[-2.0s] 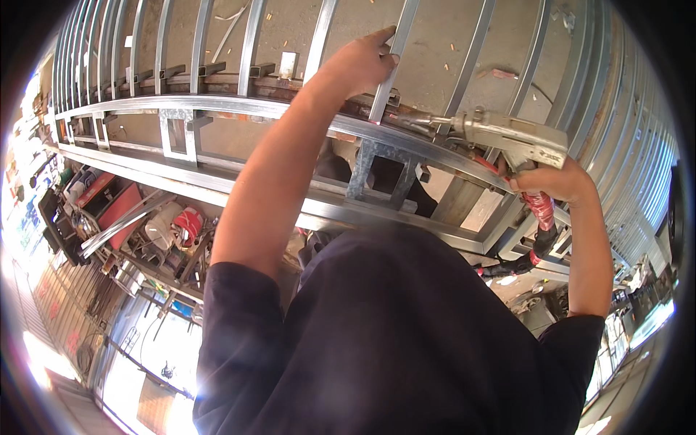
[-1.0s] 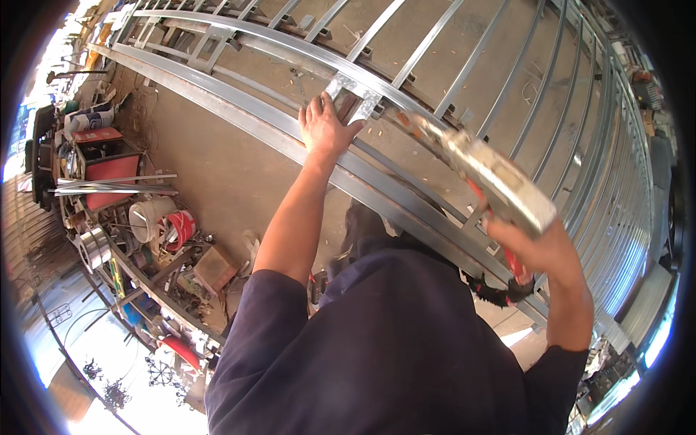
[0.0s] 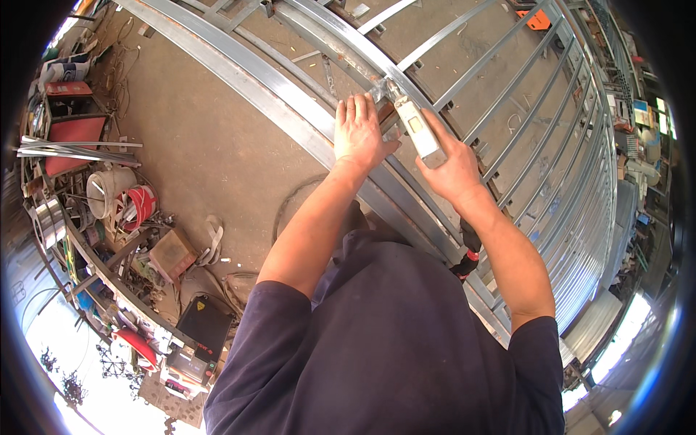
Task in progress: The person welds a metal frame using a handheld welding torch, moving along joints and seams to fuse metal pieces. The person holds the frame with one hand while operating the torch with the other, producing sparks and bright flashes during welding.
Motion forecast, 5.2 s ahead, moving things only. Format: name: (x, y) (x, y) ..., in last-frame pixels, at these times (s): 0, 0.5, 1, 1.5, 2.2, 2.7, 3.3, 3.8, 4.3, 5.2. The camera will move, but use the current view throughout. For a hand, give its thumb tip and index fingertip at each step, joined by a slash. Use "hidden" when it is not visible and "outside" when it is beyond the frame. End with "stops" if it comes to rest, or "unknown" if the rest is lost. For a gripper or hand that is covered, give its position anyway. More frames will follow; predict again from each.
silver handheld laser welding torch: (416, 129) (413, 130) (414, 130) (440, 168) (437, 168) (439, 169) (446, 173) (477, 174) (415, 133) (416, 134)
left hand: (396, 142)/(364, 93) (394, 139)/(365, 93) (394, 138)/(365, 93) (396, 142)/(366, 93) (396, 141)/(365, 91) (397, 141)/(365, 92) (398, 140)/(365, 91) (302, 129)/(272, 139) (298, 130)/(285, 149) (297, 131)/(283, 150)
right hand: (416, 154)/(424, 107) (416, 158)/(420, 109) (419, 161)/(422, 109) (436, 194)/(448, 144) (437, 193)/(447, 146) (438, 197)/(448, 148) (443, 200)/(453, 153) (480, 212)/(469, 182) (423, 165)/(408, 155) (419, 163)/(414, 160)

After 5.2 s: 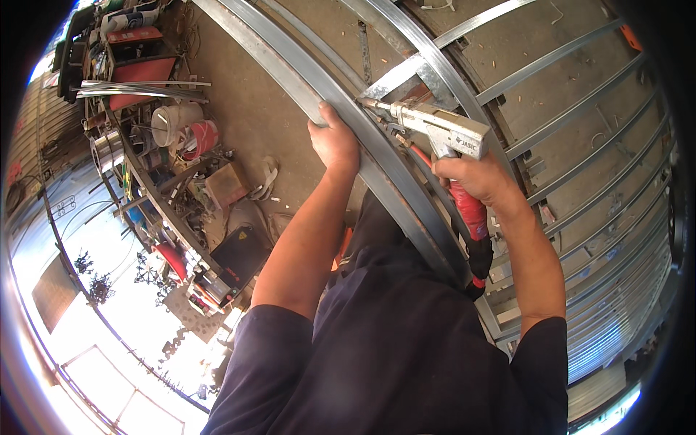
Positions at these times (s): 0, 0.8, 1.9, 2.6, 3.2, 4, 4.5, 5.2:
silver handheld laser welding torch: (442, 128) (440, 132) (479, 169) (472, 172) (474, 177) (525, 225) (534, 334) (507, 289)
left hand: (322, 102)/(316, 116) (322, 99)/(316, 116) (319, 98)/(313, 114) (319, 97)/(313, 115) (317, 97)/(310, 116) (315, 93)/(310, 110) (375, 134)/(344, 117) (482, 249)/(486, 223)
right hand: (436, 165)/(432, 160) (435, 170)/(429, 161) (473, 207)/(467, 198) (462, 209)/(461, 202) (464, 214)/(463, 207) (502, 261)/(504, 236) (519, 347)/(545, 321) (495, 300)/(521, 282)

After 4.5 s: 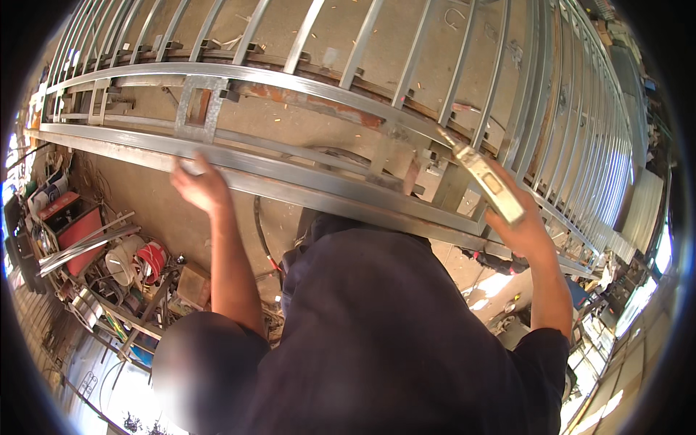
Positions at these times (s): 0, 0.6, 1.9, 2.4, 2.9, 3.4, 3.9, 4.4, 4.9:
silver handheld laser welding torch: (487, 183) (418, 171) (423, 174) (452, 194) (450, 192) (452, 193) (467, 200) (444, 182) (434, 175)
left hand: (206, 150)/(183, 156) (375, 165)/(357, 142) unknown
right hand: (487, 210)/(485, 160) (421, 192)/(421, 152) (431, 196)/(426, 153) (456, 218)/(456, 173) (452, 214)/(456, 173) (455, 215)/(459, 173) (468, 220)/(473, 179) (457, 211)/(439, 191) (443, 203)/(437, 198)

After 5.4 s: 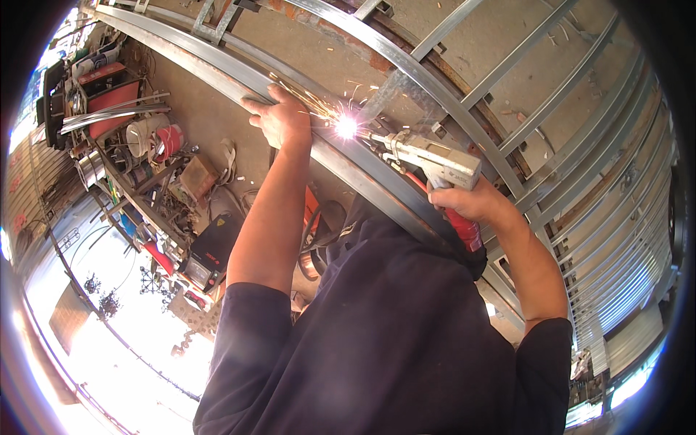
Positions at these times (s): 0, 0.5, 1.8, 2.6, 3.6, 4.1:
silver handheld laser welding torch: (437, 159) (441, 164) (470, 193) (474, 197) (480, 282) (472, 248)
right hand: (431, 197)/(427, 185) (434, 201)/(432, 191) (465, 230)/(460, 214) (469, 235)/(463, 219) (458, 289)/(492, 262) (450, 246)/(491, 246)

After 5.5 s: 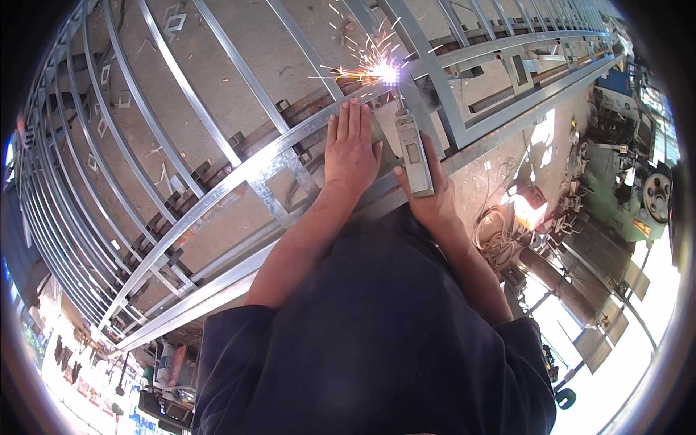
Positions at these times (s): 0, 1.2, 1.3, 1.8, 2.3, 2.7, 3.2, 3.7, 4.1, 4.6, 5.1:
silver handheld laser welding torch: (412, 151) (415, 160) (415, 160) (427, 171) (620, 135) outside (385, 29) (383, 31) (386, 31) (391, 31) (390, 4)
right hand: (397, 171)/(425, 130) (401, 178)/(427, 139) (402, 179)/(427, 139) (410, 190)/(436, 151) (605, 162)/(610, 143) (516, 27)/(495, 13) (414, 39)/(394, 43) (411, 40)/(388, 46) (413, 41)/(391, 45) (418, 40)/(396, 43) (418, 19)/(400, 25)

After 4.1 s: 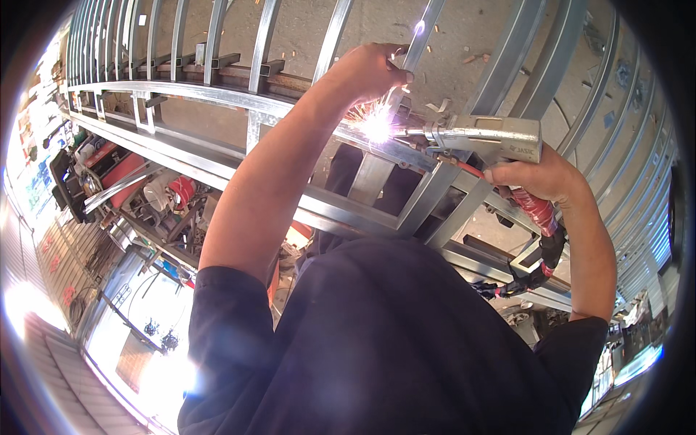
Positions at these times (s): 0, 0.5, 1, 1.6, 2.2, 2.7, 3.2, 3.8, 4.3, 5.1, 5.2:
silver handheld laser welding torch: (487, 136) (491, 140) (520, 133) (411, 94) (415, 99) (415, 100) (424, 102) (530, 163) (487, 307) (432, 323) (432, 321)
left hand: (409, 80)/(403, 52) (410, 79)/(405, 52) (386, 35)/(373, 13) (347, 47)/(332, 29) (348, 44)/(337, 39) (343, 47)/(345, 40) (333, 52)/(343, 47) (352, 104)/(343, 89) (398, 220)/(397, 183) (401, 208)/(399, 179) (399, 207)/(397, 178)
right hand: (489, 176)/(476, 146) (494, 180)/(482, 150) (515, 178)/(501, 151) (414, 132)/(413, 123) (417, 137)/(406, 115) (420, 137)/(420, 130) (426, 141)/(415, 118) (510, 209)/(511, 185) (461, 314)/(481, 292) (408, 326)/(416, 319) (409, 324)/(418, 317)

